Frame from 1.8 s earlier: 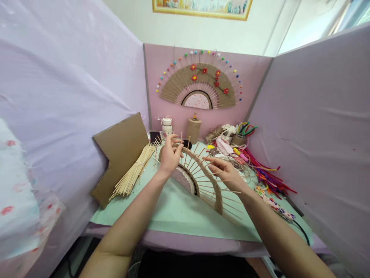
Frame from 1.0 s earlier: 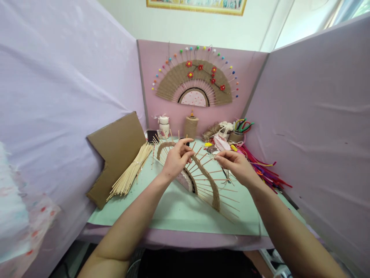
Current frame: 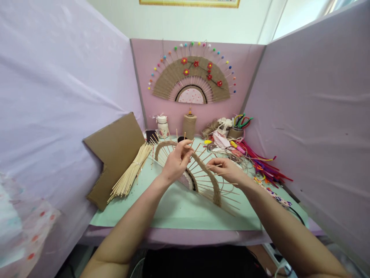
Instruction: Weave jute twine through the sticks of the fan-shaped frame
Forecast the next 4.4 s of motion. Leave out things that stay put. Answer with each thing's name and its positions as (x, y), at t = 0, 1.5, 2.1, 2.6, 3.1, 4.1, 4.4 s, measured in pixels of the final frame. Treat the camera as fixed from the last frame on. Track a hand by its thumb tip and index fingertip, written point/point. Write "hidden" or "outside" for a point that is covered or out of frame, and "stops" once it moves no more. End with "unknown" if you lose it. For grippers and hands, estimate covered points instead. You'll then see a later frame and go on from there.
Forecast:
fan-shaped stick frame: (192, 169) (194, 167) (190, 166) (195, 170) (197, 166) (202, 165) (201, 169)
jute twine strand: (207, 166) (221, 165) (208, 171) (209, 169) (222, 175) (231, 188) (215, 181)
left hand: (191, 153)/(191, 142) (200, 152)/(200, 151) (205, 172)/(204, 157) (205, 169)/(206, 144) (208, 167)/(204, 146) (211, 168)/(213, 148) (207, 161)/(208, 143)
right hand: (205, 166)/(207, 171) (223, 165)/(222, 168) (212, 176)/(206, 173) (210, 172)/(207, 173) (225, 177)/(223, 179) (232, 187)/(233, 194) (214, 183)/(211, 182)

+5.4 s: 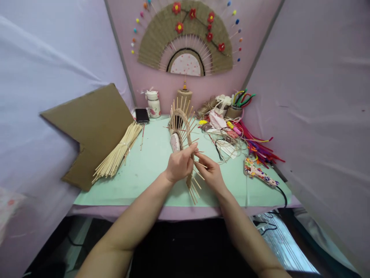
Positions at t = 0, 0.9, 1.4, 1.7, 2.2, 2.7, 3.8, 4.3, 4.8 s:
fan-shaped stick frame: (184, 144) (180, 145) (182, 137) (185, 136) (187, 135) (190, 134) (168, 158) (169, 160) (172, 161)
jute twine strand: (195, 158) (195, 160) (218, 160) (219, 161) (222, 159) (208, 152) (198, 170) (199, 172) (206, 173)
left hand: (190, 157)/(195, 143) (189, 156)/(191, 161) (195, 140)/(200, 142) (200, 138)/(204, 139) (201, 137)/(203, 136) (197, 137)/(197, 135) (169, 198)/(170, 180) (183, 200)/(190, 190) (187, 182)/(189, 175)
right hand: (195, 163)/(191, 153) (194, 160)/(194, 162) (220, 162)/(220, 165) (222, 164)/(222, 168) (223, 159)/(224, 164) (210, 155)/(206, 151) (197, 171)/(201, 173) (197, 171)/(201, 173) (205, 172)/(205, 171)

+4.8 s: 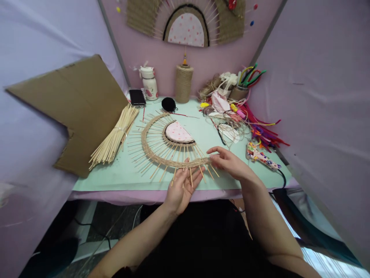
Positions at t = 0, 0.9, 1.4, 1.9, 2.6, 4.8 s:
jute twine strand: (208, 158) (217, 182) (216, 175) (211, 156) (211, 162) hidden
left hand: (189, 167)/(190, 159) (191, 169)/(187, 161) (190, 169)/(186, 163) (191, 172)/(187, 162) (187, 168)/(186, 157) (173, 96)/(172, 95)
right hand: (208, 156)/(207, 155) (219, 182)/(222, 188) (220, 173)/(222, 177) (213, 154)/(214, 158) (213, 163)/(211, 167) unknown

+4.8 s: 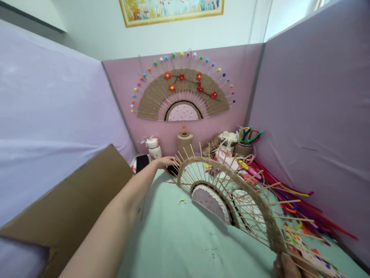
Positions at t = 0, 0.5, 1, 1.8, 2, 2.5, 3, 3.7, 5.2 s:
fan-shaped stick frame: hidden hidden hidden (191, 181) (180, 187) (181, 190) (180, 191) (179, 243) (181, 256)
jute twine strand: hidden hidden hidden (275, 245) (268, 238) (260, 240) (261, 247) outside outside
black yarn ball: (172, 168) (171, 150) (170, 157) stops
left hand: (178, 164)/(178, 161) (173, 156)/(175, 150) (187, 181)/(185, 181) (218, 216)/(224, 207) (208, 215)/(213, 205) (198, 212)/(205, 204) (199, 219)/(204, 211) outside outside

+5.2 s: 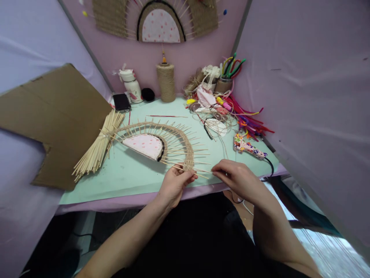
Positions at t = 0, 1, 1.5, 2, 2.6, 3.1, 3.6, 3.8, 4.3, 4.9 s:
fan-shaped stick frame: (155, 139) (157, 144) (156, 144) (154, 143) (155, 146) (156, 148) (155, 148) (154, 147) (156, 150) (158, 153)
jute twine strand: (211, 171) (199, 162) (200, 163) (210, 170) (194, 155) (196, 157) (204, 156) (208, 157) (203, 150) (193, 146)
left hand: (199, 169)/(191, 167) (194, 170)/(193, 173) (197, 174)/(195, 173) (192, 173)/(191, 172) (186, 169)/(195, 170) (189, 176)/(190, 166) (186, 179)/(186, 167) (185, 178)/(185, 165) (185, 184)/(186, 170) (188, 186)/(188, 174)
right hand: (214, 171)/(213, 175) (201, 159)/(204, 163) (204, 161)/(206, 163) (212, 168)/(213, 171) (195, 154)/(197, 157) (197, 156)/(202, 158) (207, 154)/(213, 152) (210, 156)/(215, 156) (206, 148)/(206, 149) (193, 147)/(194, 147)

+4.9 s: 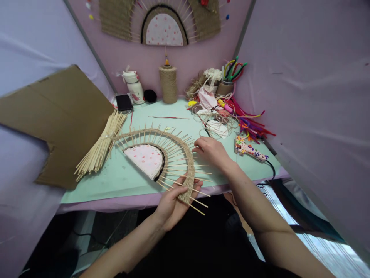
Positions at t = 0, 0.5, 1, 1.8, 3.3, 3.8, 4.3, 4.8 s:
jute twine strand: (194, 148) (194, 150) (200, 150) (203, 147) (184, 163) (179, 163) (194, 168) (195, 177)
left hand: (189, 187)/(190, 175) (174, 174)/(181, 166) (168, 177)/(177, 165) (167, 182)/(176, 168) (131, 185)/(125, 190) (176, 167)/(177, 165) (177, 168)/(179, 162) (176, 168)/(185, 169)
right hand: (194, 148)/(196, 149) (194, 151)/(196, 152) (203, 148)/(209, 146) (202, 147)/(204, 141) (184, 163)/(185, 164) (180, 162)/(182, 164) (196, 168)/(195, 171) (197, 176)/(195, 180)

